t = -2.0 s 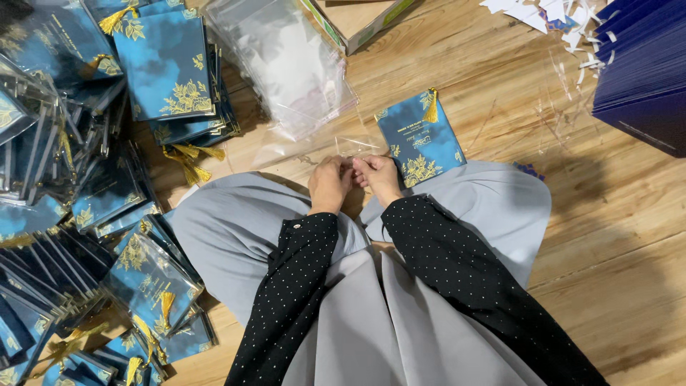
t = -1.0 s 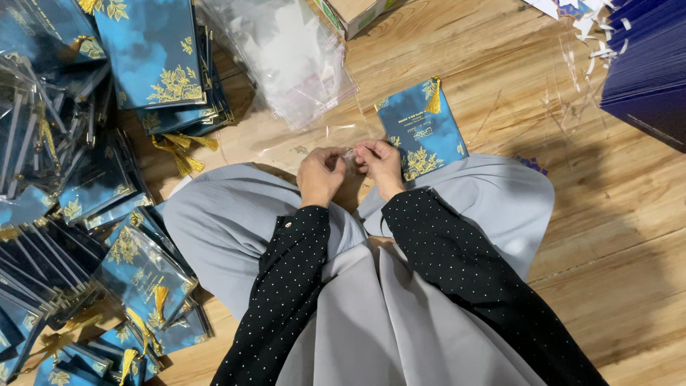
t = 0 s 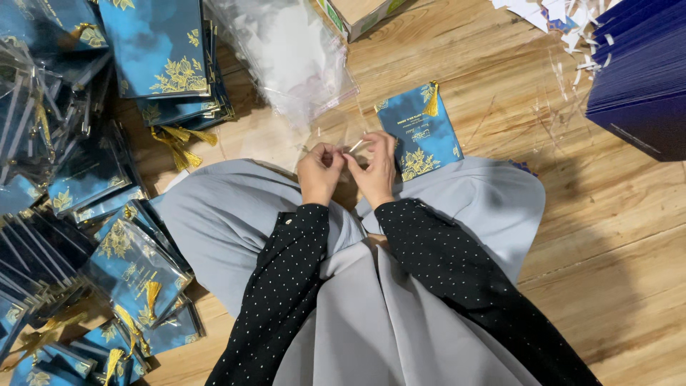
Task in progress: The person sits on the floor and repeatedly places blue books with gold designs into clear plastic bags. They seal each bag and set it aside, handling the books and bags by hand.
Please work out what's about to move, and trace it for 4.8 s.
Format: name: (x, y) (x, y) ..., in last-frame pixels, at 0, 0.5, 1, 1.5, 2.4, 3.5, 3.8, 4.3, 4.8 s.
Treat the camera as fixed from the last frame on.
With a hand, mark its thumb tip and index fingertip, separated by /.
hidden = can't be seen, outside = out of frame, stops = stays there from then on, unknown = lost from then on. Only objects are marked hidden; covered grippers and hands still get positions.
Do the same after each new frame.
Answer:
blue book with gold design and tassel: (419, 132) (419, 132) (419, 132) (412, 129) (401, 145) (392, 149) (392, 153) (386, 157) (380, 155)
clear plastic bag: (332, 129) (287, 97) (308, 99) (312, 95) (335, 111) (331, 98) (352, 98) (348, 105) (320, 113)
left hand: (338, 154)/(339, 152) (306, 140)/(276, 114) (327, 158)/(309, 111) (310, 131)/(313, 119) (349, 145)/(361, 116) (342, 119)/(340, 109) (356, 122)/(354, 112) (365, 123)/(363, 109) (356, 110)/(355, 100)
right hand: (346, 159)/(361, 139) (306, 59)/(296, 60) (318, 129)/(325, 131) (411, 116)/(442, 103) (419, 108)/(428, 112) (404, 112)/(407, 107) (396, 117)/(407, 108) (385, 124)/(395, 113) (382, 124)/(387, 114)

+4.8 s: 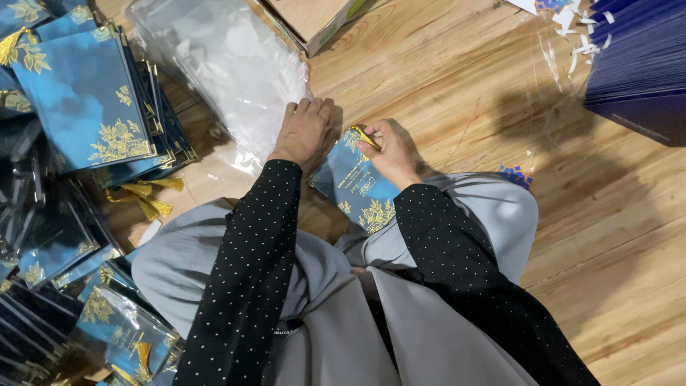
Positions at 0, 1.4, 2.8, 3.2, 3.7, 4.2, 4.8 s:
blue book with gold design and tassel: (359, 180) (352, 183) (368, 187) (367, 190) (365, 196) (353, 195) (352, 199)
clear plastic bag: (289, 139) (301, 147) (312, 137) (313, 138) (313, 144) (305, 153) (303, 158)
left hand: (328, 130)/(325, 120) (332, 131)/(341, 129) (339, 164)/(329, 154) (331, 159)/(329, 158) (329, 152)/(322, 138) (333, 136)/(338, 133) (337, 140)/(345, 140)
right hand: (358, 143)/(363, 131) (351, 150)/(347, 135) (362, 147)/(359, 131) (364, 151)/(361, 131) (359, 161)/(353, 137) (357, 163)/(353, 130) (352, 165)/(344, 136)

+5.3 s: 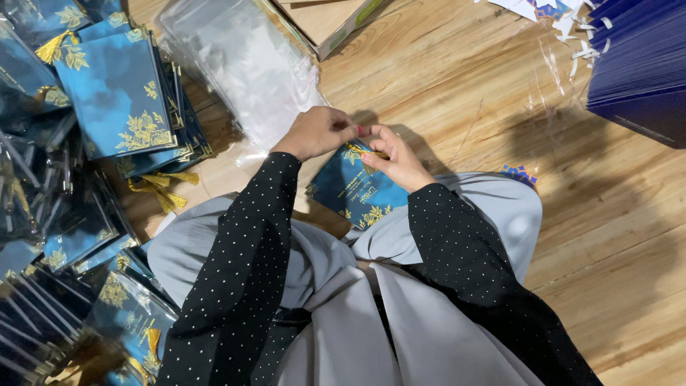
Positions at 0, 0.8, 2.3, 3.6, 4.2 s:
blue book with gold design and tassel: (357, 186) (372, 183) (368, 180) (381, 192) (367, 139)
clear plastic bag: (311, 148) (329, 136) (354, 128) (372, 153) (366, 127)
left hand: (357, 131)/(355, 133) (359, 153)/(348, 124) (332, 160)/(335, 158) (356, 183)/(345, 180) (328, 154)/(322, 140)
right hand: (360, 158)/(357, 133) (365, 150)/(360, 134) (398, 140)/(396, 139) (407, 171)/(408, 161) (410, 136)/(404, 127)

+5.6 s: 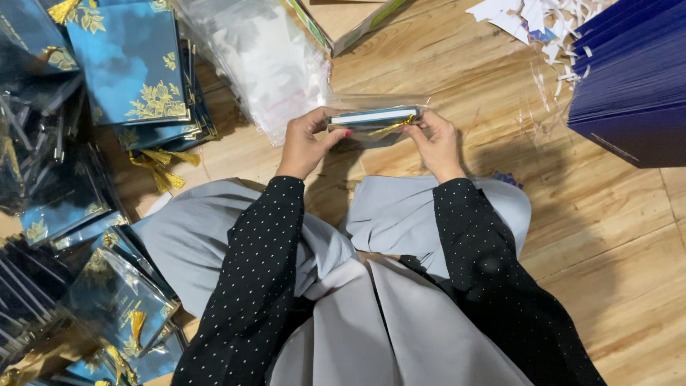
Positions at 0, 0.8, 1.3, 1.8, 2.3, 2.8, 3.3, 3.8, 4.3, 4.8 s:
blue book with gold design and tassel: (374, 122) (362, 128) (396, 166) (399, 175) (404, 181) (413, 203) (399, 203) (382, 173) (359, 196) (364, 187)
clear plastic bag: (375, 118) (360, 137) (388, 180) (394, 194) (399, 198) (403, 214) (397, 216) (378, 191) (359, 207) (365, 199)
left hand: (350, 131)/(345, 113) (340, 135)/(333, 134) (366, 167)/(350, 135) (357, 163)/(360, 159) (361, 189)/(359, 175) (353, 187)/(357, 184) (375, 205)/(369, 179) (323, 175)/(327, 154) (306, 176)/(320, 170) (331, 172)/(325, 157)
right hand: (403, 126)/(404, 121) (402, 137)/(398, 139) (409, 180)/(416, 167) (420, 169)/(431, 154) (435, 177)/(444, 166) (430, 204)/(440, 190) (422, 202)/(434, 187) (455, 169)/(441, 150) (406, 178)/(407, 158) (396, 166)/(400, 153)

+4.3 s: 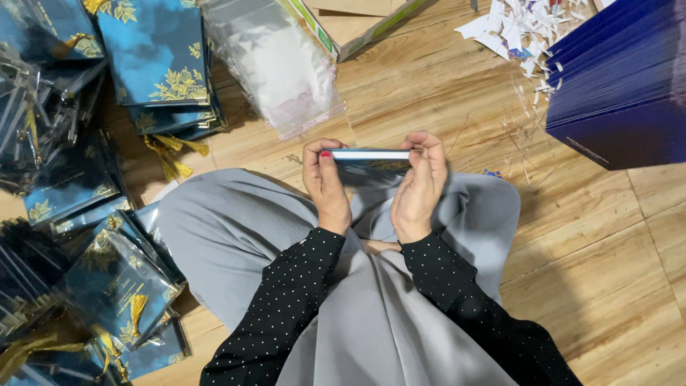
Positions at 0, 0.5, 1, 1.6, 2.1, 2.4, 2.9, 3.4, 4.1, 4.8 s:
blue book with gold design and tassel: (371, 166) (370, 169) (377, 177) (369, 211) (365, 197) (379, 170) (363, 174) (360, 173) stops
clear plastic bag: (371, 177) (371, 179) (380, 172) (370, 221) (366, 208) (379, 168) (362, 154) (358, 152) (356, 141) (352, 141)
left hand: (324, 146)/(336, 143) (342, 152)/(337, 138) (348, 164)/(349, 165) (334, 178)/(341, 135) (326, 227)/(345, 187) (341, 180)/(347, 166) (336, 157)/(332, 158) (329, 125)/(328, 127) (323, 104)/(323, 103) (323, 107)/(325, 102)
right hand: (412, 152)/(413, 134) (399, 152)/(403, 141) (412, 151)/(414, 148) (457, 131)/(457, 127) (387, 232)/(386, 198) (398, 178)/(405, 158) (386, 145)/(388, 144) (384, 144)/(382, 141) (374, 120)/(375, 109) (325, 87)/(327, 89)

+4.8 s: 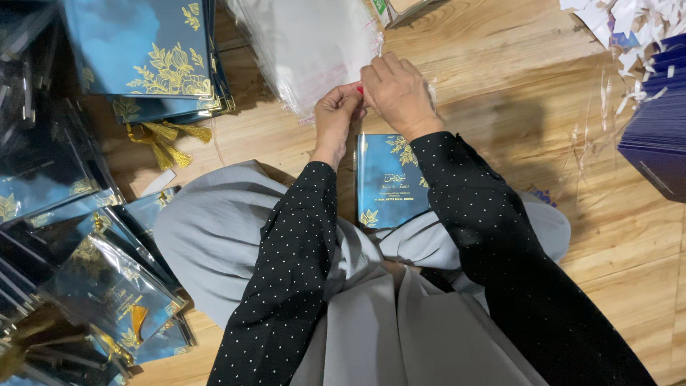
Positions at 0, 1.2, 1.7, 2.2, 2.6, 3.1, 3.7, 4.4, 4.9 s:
blue book with gold design and tassel: (394, 179) (394, 179) (403, 173) (409, 207) (407, 208) (411, 207) (402, 196) (400, 182) (400, 182)
clear plastic bag: (394, 157) (394, 153) (411, 150) (422, 206) (421, 211) (426, 211) (415, 195) (407, 159) (414, 175)
left hand: (360, 92)/(363, 85) (349, 87)/(357, 86) (376, 118)/(379, 116) (381, 175)/(380, 162) (372, 170)/(369, 161) (374, 169)/(370, 166) (376, 151)/(372, 144) (369, 127)/(367, 123) (386, 118)/(386, 108)
right hand: (370, 76)/(373, 82) (512, 44)/(498, 27) (469, 125)/(453, 121) (461, 176)/(460, 167) (469, 173)/(470, 171) (475, 169)/(468, 172) (469, 149)/(456, 149) (444, 126)/(443, 129) (453, 123)/(459, 117)

